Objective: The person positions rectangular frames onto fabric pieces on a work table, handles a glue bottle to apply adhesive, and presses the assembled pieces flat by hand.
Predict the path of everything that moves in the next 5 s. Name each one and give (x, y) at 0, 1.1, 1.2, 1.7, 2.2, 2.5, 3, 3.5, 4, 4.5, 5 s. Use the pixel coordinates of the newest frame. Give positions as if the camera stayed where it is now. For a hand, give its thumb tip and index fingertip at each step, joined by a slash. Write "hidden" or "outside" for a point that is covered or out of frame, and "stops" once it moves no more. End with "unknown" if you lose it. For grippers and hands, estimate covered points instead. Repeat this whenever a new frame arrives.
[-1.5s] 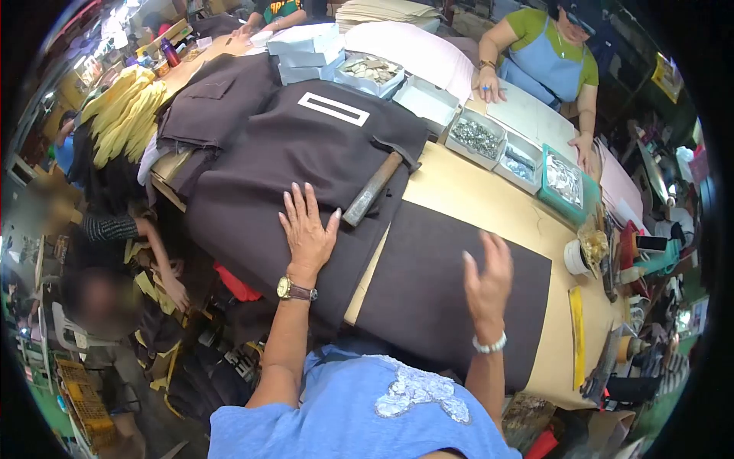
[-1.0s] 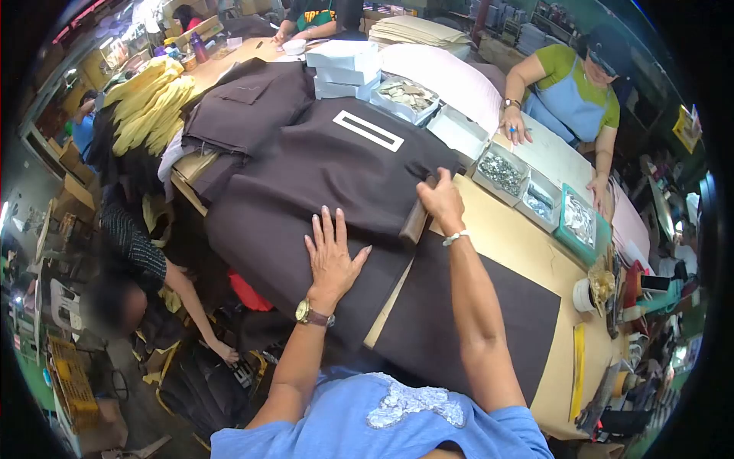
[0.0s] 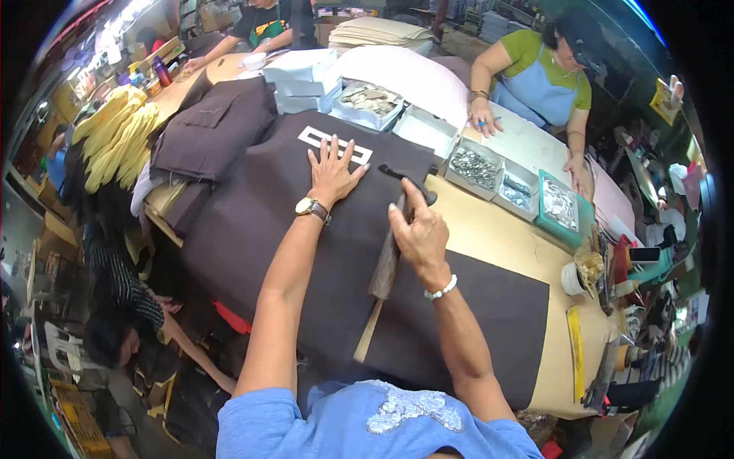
hammer with wooden handle: (393, 235) (374, 230) stops
glue squeeze bottle: hidden (641, 360) (641, 360) (630, 352) (658, 329) (499, 383) (405, 363) (396, 347) (401, 348) (396, 345) (406, 358)
left hand: (365, 168)/(351, 141) (339, 153)/(330, 129) (335, 160)/(323, 134) (341, 260)/(328, 228) (445, 287)/(444, 250) (503, 349)/(513, 334) (400, 298)/(406, 312) (345, 286)/(386, 296) (359, 288)/(380, 300) (355, 284)/(376, 300) (361, 319)/(374, 317)
right hand: (394, 208)/(407, 182) (542, 288)/(555, 281) (571, 309)/(580, 306) (638, 343)/(646, 352) (660, 322)/(672, 321) (505, 383)/(517, 310) (425, 388)/(408, 356) (411, 375)/(405, 334) (403, 372)/(418, 324) (397, 372)/(414, 324) (414, 378)/(429, 333)

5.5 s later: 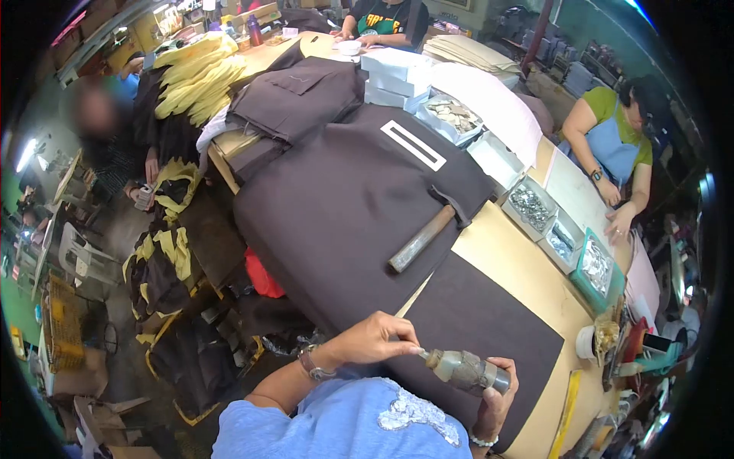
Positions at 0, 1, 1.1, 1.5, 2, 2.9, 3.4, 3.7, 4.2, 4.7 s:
glue squeeze bottle: (464, 369) (461, 352) (458, 349) (459, 347) (449, 349) (436, 338) (445, 352) (433, 350) (456, 342) (451, 348)
left hand: (419, 352)/(415, 350) (428, 298)/(419, 302) (424, 293)/(417, 299) (374, 257)/(374, 283) (411, 297)/(414, 305) (412, 287)/(411, 292) (401, 297)/(405, 307) (377, 302)/(380, 312) (217, 348)/(220, 347) (254, 292)/(255, 290)
right hand: (489, 389)/(490, 363) (449, 381)/(489, 355) (444, 379)/(485, 353) (446, 379)/(486, 353) (439, 379)/(475, 352) (441, 378)/(434, 367) (442, 383)/(468, 355) (436, 382)/(456, 347) (478, 366)/(464, 337) (475, 368)/(453, 345)

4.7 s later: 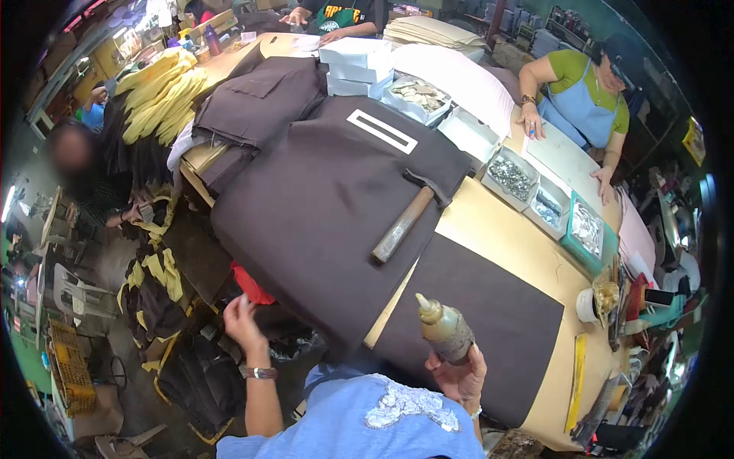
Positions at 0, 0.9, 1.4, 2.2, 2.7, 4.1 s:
glue squeeze bottle: (447, 332) (478, 347) (492, 356) (476, 343) (485, 374) (619, 374)
left hand: (244, 303)/(244, 301) (430, 328)/(425, 328) (435, 345)/(439, 352) (426, 302)/(429, 316) (468, 315)/(456, 332) (485, 357)/(484, 356)
right hand: (474, 349)/(449, 329) (512, 349)/(486, 341) (527, 360)/(506, 346) (467, 381)/(489, 339) (484, 396)/(477, 370) (605, 366)/(611, 380)

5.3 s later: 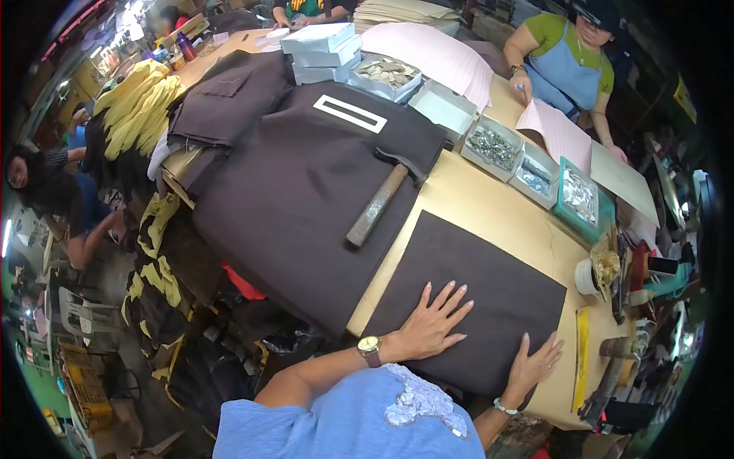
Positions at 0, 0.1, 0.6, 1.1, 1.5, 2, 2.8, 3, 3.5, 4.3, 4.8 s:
left hand: (461, 334)/(469, 300) (462, 320)/(469, 283) (386, 143)/(371, 114) (359, 296)/(353, 262) (333, 263)/(331, 244) (329, 251)/(333, 240) (345, 214)/(329, 196) (355, 150)/(336, 126) (368, 123)/(348, 105) (458, 195)/(475, 193) (460, 201)/(469, 212)
right hand: (528, 335)/(554, 331) (525, 314)/(553, 304) (417, 203)/(430, 180) (410, 207)/(427, 181) (417, 205)/(434, 183) (418, 204)/(434, 182) (417, 202)/(433, 182) (416, 203)/(433, 182) (413, 202)/(431, 180) (462, 208)/(482, 180) (436, 219)/(476, 177)

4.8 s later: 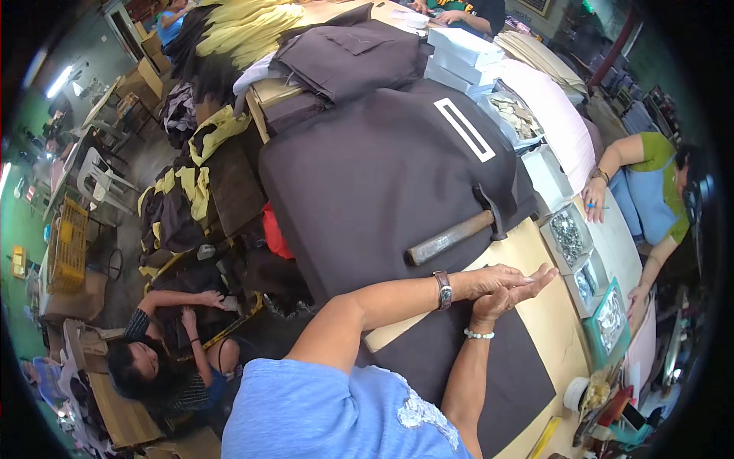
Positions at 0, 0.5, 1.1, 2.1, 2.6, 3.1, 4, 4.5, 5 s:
glue-crusted cup cover: (595, 394) (595, 394) (595, 394) (595, 394) (595, 394) (595, 394) (600, 395) (593, 435) (571, 433)
left hand: (526, 278)/(526, 290) (527, 279)/(525, 292) (525, 280)/(526, 290) (525, 279)/(525, 287) (522, 280)/(519, 287) (516, 271)/(522, 285) (500, 348)/(520, 328) (506, 345)/(521, 328) (507, 343)/(522, 325)
right hand: (509, 293)/(554, 269) (498, 288)/(549, 271) (495, 282)/(550, 272) (498, 285)/(548, 270) (496, 283)/(545, 268) (501, 278)/(548, 271) (605, 400)/(606, 405) (595, 440)/(599, 445) (574, 391)/(602, 397)

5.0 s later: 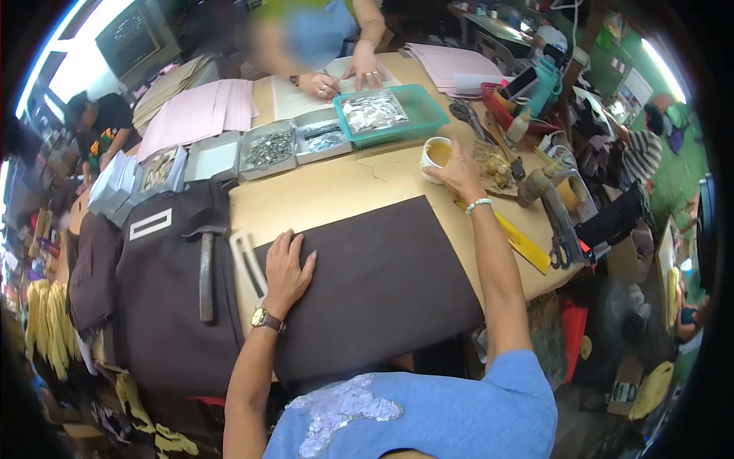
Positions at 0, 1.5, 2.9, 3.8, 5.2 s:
glue squeeze bottle: (534, 186) (534, 186) (413, 243) (373, 265) (321, 313)
white rectangular frame: (249, 265) (324, 248) (333, 270) (346, 257) (346, 257)
left hand: (313, 255)/(300, 236) (291, 290)/(296, 273) (313, 308)/(292, 277) (310, 266)/(326, 259) (306, 272)/(311, 270)
right hand: (426, 171)/(455, 133) (325, 194)/(320, 189) (445, 250)/(461, 227) (422, 295)/(452, 234) (337, 361)/(314, 354)

